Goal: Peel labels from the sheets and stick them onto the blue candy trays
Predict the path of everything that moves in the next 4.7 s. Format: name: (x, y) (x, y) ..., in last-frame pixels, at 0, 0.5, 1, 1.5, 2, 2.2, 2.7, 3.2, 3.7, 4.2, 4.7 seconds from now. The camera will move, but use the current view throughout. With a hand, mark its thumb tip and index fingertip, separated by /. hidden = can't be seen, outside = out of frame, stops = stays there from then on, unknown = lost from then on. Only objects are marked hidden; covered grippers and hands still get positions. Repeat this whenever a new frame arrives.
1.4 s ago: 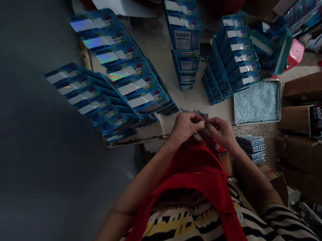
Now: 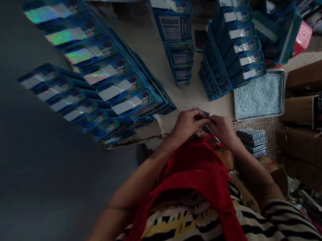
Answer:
holographic label sheet: (203, 125) (201, 126) (203, 128) (207, 124) (207, 125) (207, 124) (209, 127) (208, 131) (209, 129) (207, 130) (205, 128)
holographic label strip: hidden hidden hidden hidden hidden hidden hidden hidden hidden (196, 96) (192, 106)
left hand: (208, 119)/(206, 120) (204, 118)/(204, 119) (203, 120)/(202, 122) (200, 110)/(198, 114) (206, 112)/(205, 115) (209, 114)/(208, 117) (208, 114)/(207, 117) (208, 115)/(207, 116) (206, 111)/(204, 112) (196, 92)/(194, 93) (189, 98)/(185, 103)
right hand: (208, 121)/(207, 126) (206, 121)/(207, 126) (203, 124)/(206, 128) (210, 117)/(214, 122) (204, 124)/(206, 111) (207, 123)/(206, 113) (206, 120)/(208, 119) (203, 123)/(206, 125) (204, 121)/(210, 124) (208, 125)/(212, 127) unknown

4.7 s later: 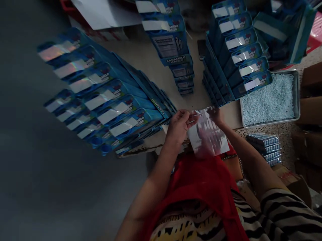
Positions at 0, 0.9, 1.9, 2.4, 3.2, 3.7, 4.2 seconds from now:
holographic label sheet: (209, 136) (204, 131) stops
holographic label strip: (194, 117) (198, 116) (206, 122) (208, 123) (205, 129) stops
left hand: (190, 110)/(187, 115) (198, 121)/(197, 115) (202, 121)/(199, 113) (203, 130)/(199, 120) (201, 134)/(199, 134) (196, 142)/(198, 145) (203, 132)/(202, 124)

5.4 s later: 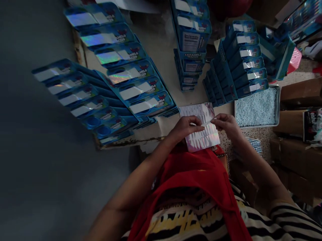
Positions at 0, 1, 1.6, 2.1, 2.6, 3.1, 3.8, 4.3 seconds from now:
holographic label strip: (208, 123) (214, 117) (211, 119) (202, 124) (163, 118) (121, 98) (92, 116) (97, 116)
left hand: (206, 128)/(201, 128) (206, 131)/(198, 122) (212, 124)/(204, 119) (199, 127)/(195, 128) (138, 127)/(143, 134) (63, 106)/(92, 119) (67, 123)/(70, 127) (79, 120)/(79, 126)
right hand: (209, 120)/(214, 123) (207, 117)/(218, 118) (206, 116)/(217, 118) (199, 122)/(208, 124) (165, 117)/(176, 125) (103, 89)/(130, 98) (81, 113)/(99, 117) (80, 112)/(99, 116)

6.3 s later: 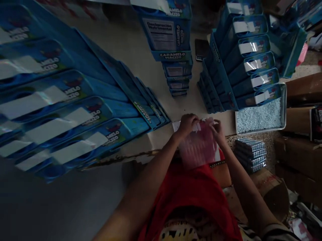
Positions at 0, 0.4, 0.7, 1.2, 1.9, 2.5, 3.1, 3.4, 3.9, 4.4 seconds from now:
holographic label sheet: (198, 143) (195, 142) (193, 141) (194, 135) (191, 135) (196, 127) (195, 132) stops
holographic label strip: hidden hidden hidden hidden hidden (208, 128) (184, 144) (149, 168) (10, 189) (17, 185)
left hand: (198, 120)/(198, 121) (199, 125)/(199, 127) (197, 125)/(198, 126) (194, 123)/(196, 125) (193, 122)/(194, 125) (191, 108)/(193, 108) (180, 147)/(178, 140) (136, 169)/(144, 166) outside/(25, 185) (10, 185)/(39, 180)
right hand: (211, 126)/(213, 120) (209, 127)/(208, 125) (205, 126)/(208, 125) (206, 123)/(205, 118) (201, 130)/(195, 126) (207, 129)/(205, 130) (189, 146)/(194, 146) (159, 167)/(170, 162) (21, 173)/(59, 163) (16, 172)/(64, 160)

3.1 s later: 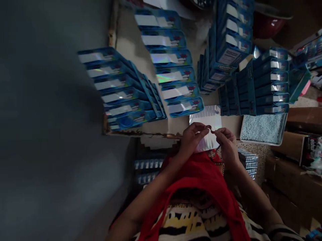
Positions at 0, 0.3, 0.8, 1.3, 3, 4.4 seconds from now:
holographic label strip: (119, 110) (119, 110) (119, 110) (119, 110) (120, 106) (78, 120)
holographic label strip: (210, 129) (190, 137) (119, 122) (119, 121) (126, 117) (83, 130)
blue candy tray: (111, 90) (111, 90) (111, 90) (111, 90) (117, 88) (83, 104)
left hand: (208, 130)/(203, 127) (180, 136)/(180, 138) (101, 123)/(109, 126) (104, 123)/(113, 126) (114, 91)/(121, 83) (96, 139)/(115, 132)
right hand: (215, 131)/(215, 134) (194, 139)/(199, 139) (123, 115)/(134, 118) (119, 114)/(135, 117) unknown

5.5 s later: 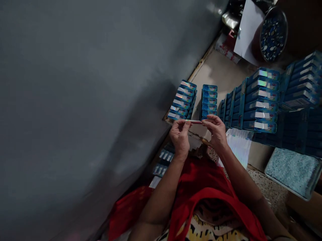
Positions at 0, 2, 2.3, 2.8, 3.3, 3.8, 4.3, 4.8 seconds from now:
holographic label strip: (195, 122) (209, 123) (207, 118) (208, 108) (209, 106) (211, 107) (210, 109) (208, 108)
right hand: (204, 121)/(208, 116) (214, 122)/(215, 124) (212, 114)/(215, 116) (215, 107)/(218, 106) (216, 106)/(220, 101) (216, 106)/(219, 104) (218, 109)/(215, 105) (212, 156)/(210, 152)

